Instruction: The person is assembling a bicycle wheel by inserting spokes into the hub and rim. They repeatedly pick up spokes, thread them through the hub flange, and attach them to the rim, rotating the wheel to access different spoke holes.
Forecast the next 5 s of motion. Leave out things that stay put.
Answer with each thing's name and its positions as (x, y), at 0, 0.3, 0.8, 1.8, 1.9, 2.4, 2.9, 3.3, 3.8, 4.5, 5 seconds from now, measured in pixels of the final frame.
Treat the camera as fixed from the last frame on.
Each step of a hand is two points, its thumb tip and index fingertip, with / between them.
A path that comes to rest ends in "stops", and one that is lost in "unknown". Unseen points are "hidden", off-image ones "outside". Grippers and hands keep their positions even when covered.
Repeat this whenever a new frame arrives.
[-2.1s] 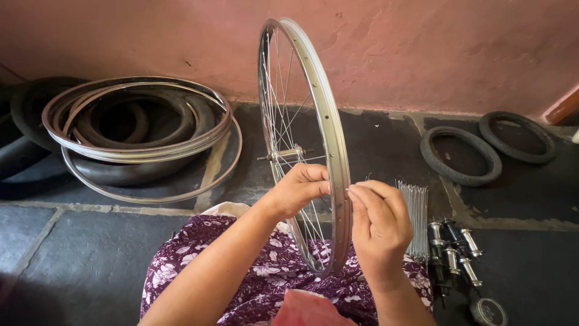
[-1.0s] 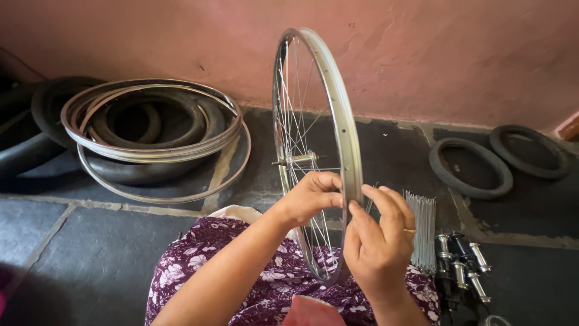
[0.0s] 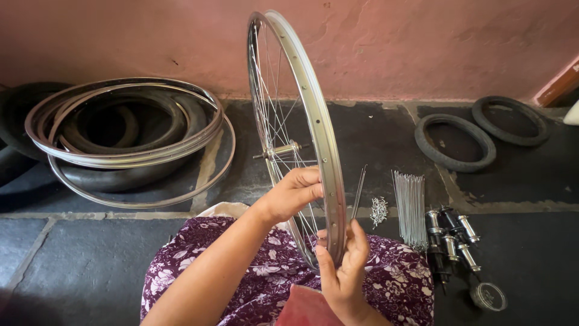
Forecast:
silver spoked bicycle wheel: (289, 147) (290, 147) (290, 147) (276, 144) (272, 146) (261, 146) (251, 142) (258, 148) (273, 151) stops
thin metal spoke: (358, 193) (358, 193) (358, 193) (358, 193) (358, 193) (358, 193) (360, 179) (345, 157) (386, 183) (386, 180) (380, 181)
left hand: (329, 191)/(338, 193) (326, 195)/(336, 192) (327, 194)/(337, 192) (263, 185)/(234, 139) (257, 189)/(230, 145) (227, 241)/(214, 192) (208, 241)/(194, 184) (203, 239)/(197, 183) (197, 218)/(191, 160) (186, 208)/(176, 149) (189, 213)/(183, 153)
right hand: (321, 250)/(352, 221) (321, 252)/(347, 224) (319, 250)/(343, 221) (251, 260)/(242, 255) (260, 260)/(252, 254) (356, 218)/(359, 217) (352, 216)/(353, 220) (351, 202)/(352, 198) (396, 213)/(394, 205) (378, 201)/(374, 193) (379, 202)/(375, 195)

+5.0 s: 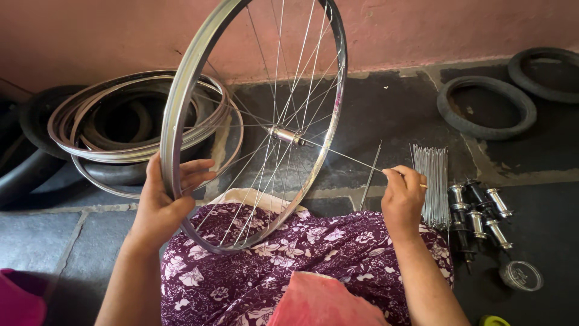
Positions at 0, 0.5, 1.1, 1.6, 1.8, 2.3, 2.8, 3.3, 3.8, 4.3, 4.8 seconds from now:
silver spoked bicycle wheel: (270, 131) (274, 131) (281, 133) (282, 133) (275, 132) (272, 133) (269, 134) (266, 133) (270, 133) (279, 135) (265, 125)
thin metal spoke: (344, 156) (303, 137) (255, 134) (243, 136) (229, 127) (227, 108) (234, 110) hidden hidden hidden hidden
left hand: (189, 201)/(175, 142) (207, 203)/(192, 147) (228, 136)/(241, 132) (195, 121)/(204, 125) (187, 104)/(193, 116) (236, 83)/(200, 86) (217, 86)/(224, 87) (201, 156)/(211, 147) (227, 212)/(220, 178) (231, 242)/(221, 203) (202, 159)/(213, 143)
right hand: (391, 178)/(385, 171) (352, 145)/(348, 142) (300, 145)/(310, 134) (300, 147)/(311, 136) (293, 147)/(304, 136) (289, 146)/(300, 134) (288, 147)/(299, 134) (289, 147)/(300, 134) (266, 164)/(265, 148) (276, 178)/(268, 170) (337, 171)/(331, 163)

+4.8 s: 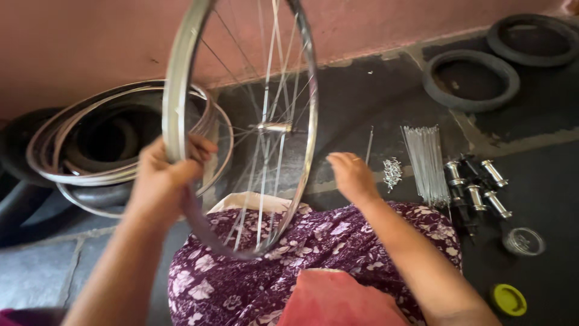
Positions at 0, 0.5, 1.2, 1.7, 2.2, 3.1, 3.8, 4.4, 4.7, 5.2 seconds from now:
silver spoked bicycle wheel: (258, 127) (256, 123) (254, 126) (259, 137) (256, 132) (266, 133) (262, 135) (260, 135) (256, 137) (254, 139)
small silver spoke nipple: hidden hidden (364, 165) hidden hidden (356, 184) (318, 164) (317, 167) (307, 180) (310, 183)
left hand: (198, 170)/(206, 152) (196, 130)/(197, 117) (223, 149)/(220, 132) (311, 185)/(302, 172) (304, 166)/(310, 162) (312, 171)/(317, 172) (314, 167)/(320, 166) (314, 170)/(318, 168) (310, 172)/(317, 165) (307, 175)/(319, 175)
right hand: (334, 163)/(328, 156) (392, 179)/(391, 179) (361, 164)/(362, 160) (308, 277)/(306, 270) (318, 246)/(316, 238) (363, 189)/(360, 177) (325, 173)/(318, 166) (320, 174)/(319, 169) (312, 188)/(304, 182) (326, 203)/(309, 187)

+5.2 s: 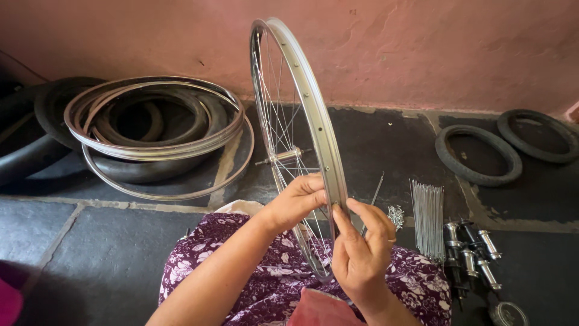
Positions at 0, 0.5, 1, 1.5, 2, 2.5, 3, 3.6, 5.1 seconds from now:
silver spoked bicycle wheel: (293, 153) (294, 153) (295, 153) (295, 152) (298, 152) (290, 147) (270, 148) (302, 139) (309, 143)
left hand: (330, 198)/(339, 201) (326, 202)/(336, 200) (325, 204)/(334, 197) (330, 200)/(340, 198) (334, 203)/(336, 194) (299, 186)/(290, 156) (220, 225)/(224, 185) (229, 164)/(244, 124) (246, 231)/(242, 202)
right hand: (344, 226)/(336, 207) (325, 261)/(363, 226) (321, 258)/(348, 226) (321, 257)/(344, 226) (322, 254)/(346, 224) (282, 245)/(303, 206) (293, 225)/(290, 208) (308, 211)/(296, 195) (323, 132)/(319, 127)

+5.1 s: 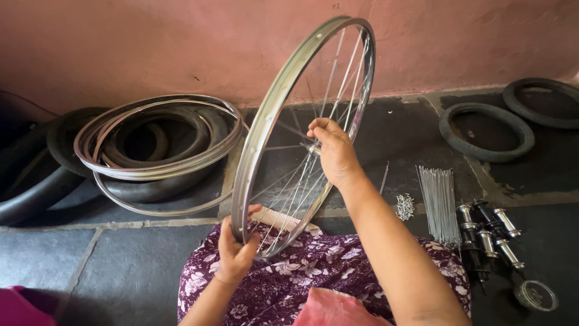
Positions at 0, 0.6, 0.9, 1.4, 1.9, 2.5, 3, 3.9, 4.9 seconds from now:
silver spoked bicycle wheel: (306, 143) (298, 150) (293, 155) (277, 145) (277, 135) (295, 140) (321, 145) (309, 148) (308, 146)
small silver spoke nipple: hidden hidden hidden hidden hidden (344, 219) (346, 230) (351, 253) (355, 168)
left hand: (255, 237)/(248, 209) (277, 162)/(290, 136) (243, 206)/(260, 178) (223, 202)/(240, 165) (219, 167)/(236, 133) (303, 179)/(301, 163) (337, 180)/(356, 171) (345, 178)/(347, 183) (347, 176)/(352, 172)
right hand: (318, 130)/(314, 126) (290, 152)/(286, 154) (307, 177)/(308, 161) (413, 211)/(414, 210) (398, 204)/(398, 211) (364, 220)/(356, 225) (337, 259)/(334, 254) (358, 259)/(354, 256) (358, 177)/(356, 168)

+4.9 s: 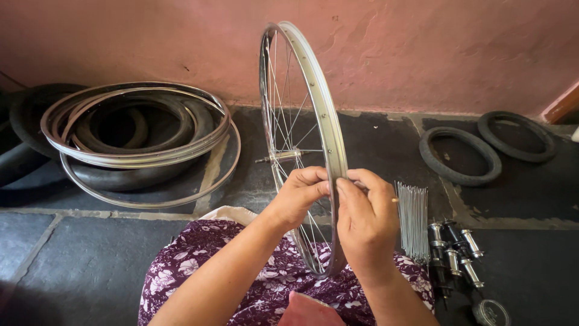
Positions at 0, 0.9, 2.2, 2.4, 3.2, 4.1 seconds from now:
silver spoked bicycle wheel: (296, 153) (292, 153) (297, 153) (294, 154) (295, 154) (265, 138)
left hand: (331, 186)/(336, 183) (325, 189)/(329, 182) (326, 192)/(336, 189) (327, 190)/(335, 194) (327, 192)/(334, 191) (250, 55)/(231, 25)
right hand: (342, 189)/(342, 180) (339, 200)/(334, 189) (320, 263)/(346, 239) (318, 264)/(341, 239) (317, 262)/(338, 237) (279, 268)/(278, 240)

